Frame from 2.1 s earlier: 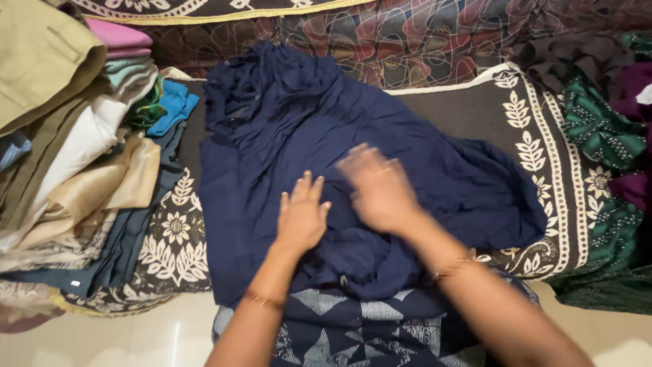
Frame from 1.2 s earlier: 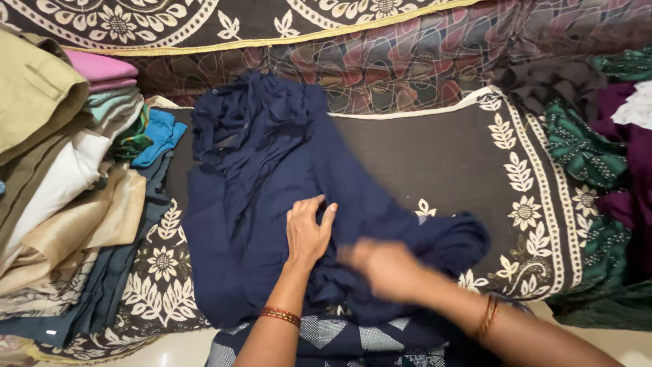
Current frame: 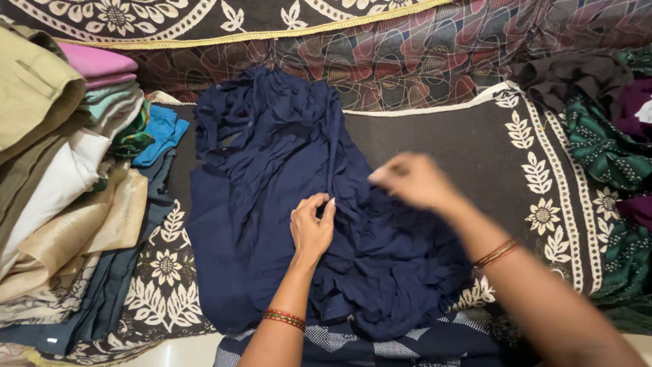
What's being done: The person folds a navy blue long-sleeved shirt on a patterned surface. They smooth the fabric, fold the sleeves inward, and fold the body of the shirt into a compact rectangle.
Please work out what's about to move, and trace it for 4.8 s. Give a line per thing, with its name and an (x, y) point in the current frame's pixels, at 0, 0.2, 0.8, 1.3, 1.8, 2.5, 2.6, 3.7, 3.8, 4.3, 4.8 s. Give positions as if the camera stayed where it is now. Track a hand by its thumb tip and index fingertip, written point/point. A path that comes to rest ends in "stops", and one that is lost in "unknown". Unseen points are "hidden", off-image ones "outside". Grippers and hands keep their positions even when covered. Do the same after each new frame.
navy blue long-sleeved shirt: (311, 209) (313, 210) (341, 201) (346, 202) (347, 201) (347, 208) (348, 210) (352, 214) (354, 214) (355, 216) (355, 208)
left hand: (333, 202)/(328, 197) (332, 200)/(329, 195) (337, 205)/(316, 176) (345, 216)/(298, 175) (334, 210)/(297, 175) (309, 207)/(321, 198) (313, 213)/(328, 207) (280, 188)/(271, 157) (292, 193)/(290, 164) (311, 183)/(308, 182) (289, 173)/(286, 153)
right hand: (376, 178)/(383, 176) (345, 218)/(347, 195) (386, 166)/(384, 143) (460, 127)/(477, 110) (401, 173)/(413, 146) (418, 172)/(427, 156) (338, 162)/(348, 138) (406, 132)/(410, 121) (379, 133)/(387, 120) (421, 74)/(429, 72) (518, 123)/(527, 129)

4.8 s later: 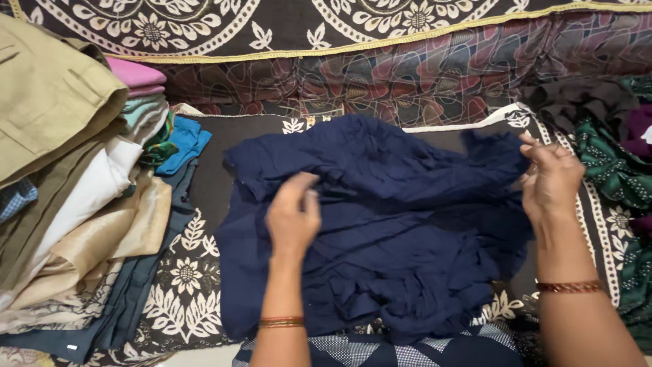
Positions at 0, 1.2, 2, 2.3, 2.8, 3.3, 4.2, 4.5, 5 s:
navy blue long-sleeved shirt: (372, 224) (378, 228) (372, 233) (372, 229) (374, 225) (371, 227) (371, 227) (366, 227) (375, 209)
left hand: (309, 189)/(309, 169) (356, 215)/(353, 200) (364, 232)/(347, 214) (324, 215)/(330, 181) (263, 181)/(264, 170) (279, 181)/(279, 183) (269, 179)/(268, 180) (265, 178)/(265, 181) (274, 177)/(273, 177)
right hand: (529, 147)/(538, 153) (618, 152)/(619, 145) (487, 198)/(500, 185) (483, 225)/(491, 183) (507, 187)/(512, 175) (482, 190)/(494, 186) (432, 196)/(436, 194) (410, 199)/(427, 175) (536, 136)/(534, 122)

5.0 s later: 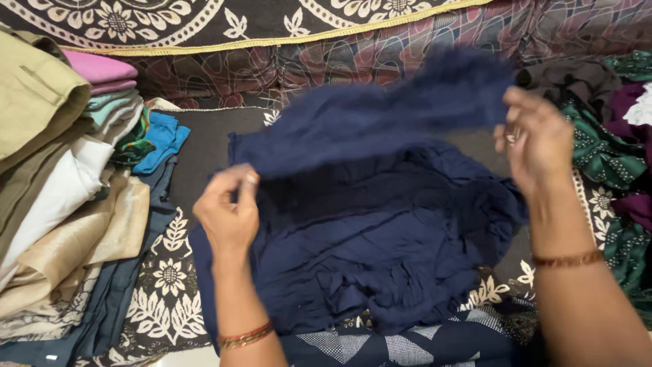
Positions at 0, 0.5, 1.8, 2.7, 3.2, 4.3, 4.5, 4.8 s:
navy blue long-sleeved shirt: (357, 199) (353, 219) (353, 215) (344, 217) (373, 245) (590, 312) outside (567, 252)
left hand: (249, 170)/(249, 171) (354, 242)/(351, 244) (317, 242)/(271, 176) (226, 237)/(186, 247) (242, 234)/(239, 215) (526, 290)/(603, 107) outside/(629, 291) (446, 169)/(442, 118)
right hand: (517, 116)/(514, 102) (525, 220)/(515, 202) (340, 228)/(347, 185) (340, 210)/(343, 201) (347, 267)/(355, 215) outside outside outside

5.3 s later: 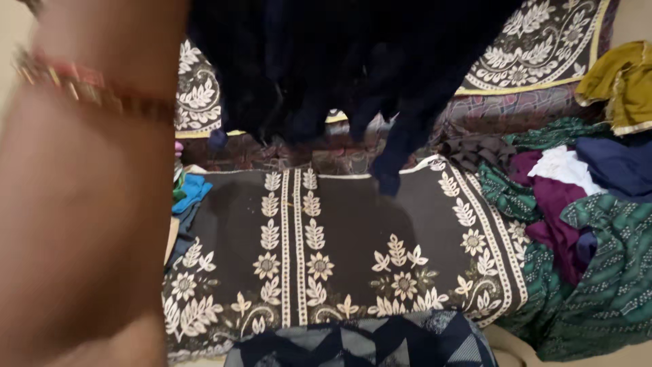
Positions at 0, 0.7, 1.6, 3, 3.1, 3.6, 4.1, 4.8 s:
navy blue long-sleeved shirt: (341, 61) (327, 214) (318, 207) (323, 186) (323, 181) (334, 148) (351, 186) (329, 226)
left hand: (267, 50)/(266, 17) (291, 300)/(298, 295) (269, 274)/(269, 273) (291, 208)/(297, 190) (293, 196)/(303, 173) (314, 129)/(295, 107) (326, 130)/(303, 120) (329, 164)/(327, 164)
right hand: (481, 88)/(470, 83) (404, 298)/(395, 289) (406, 274)/(409, 262) (389, 198)/(373, 184) (388, 184)/(374, 174) (405, 116)/(408, 110) (393, 114)/(397, 86) (337, 179)/(354, 165)

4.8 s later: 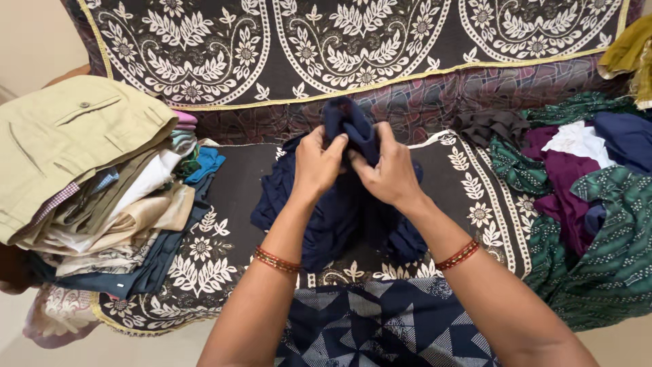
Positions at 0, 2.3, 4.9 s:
navy blue long-sleeved shirt: (344, 199) (328, 158) (275, 161)
left hand: (345, 136)/(343, 137) (326, 9)/outside unknown
right hand: (353, 152)/(370, 137) (398, 176)/(404, 161) (382, 228)/(380, 220)

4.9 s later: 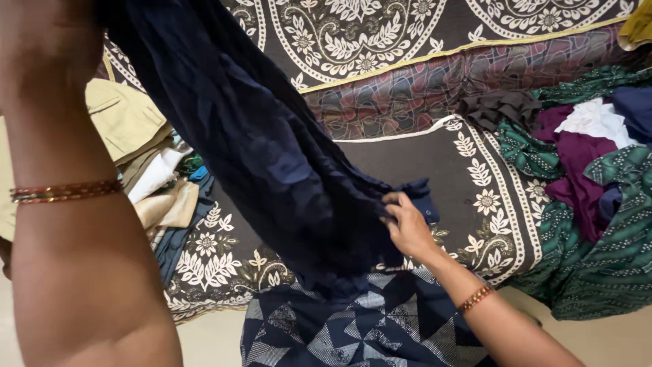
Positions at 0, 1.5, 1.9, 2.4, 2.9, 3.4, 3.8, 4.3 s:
navy blue long-sleeved shirt: (275, 158) (295, 64) (318, 76) (352, 19) (343, 102) (352, 216) (354, 211) (365, 220)
right hand: (386, 221)/(383, 213) (611, 10)/outside (608, 23)/(588, 10) (626, 34)/(607, 21) (604, 99)/(591, 86) (516, 235)/(510, 221) (508, 240)/(505, 229) (505, 240)/(500, 228)

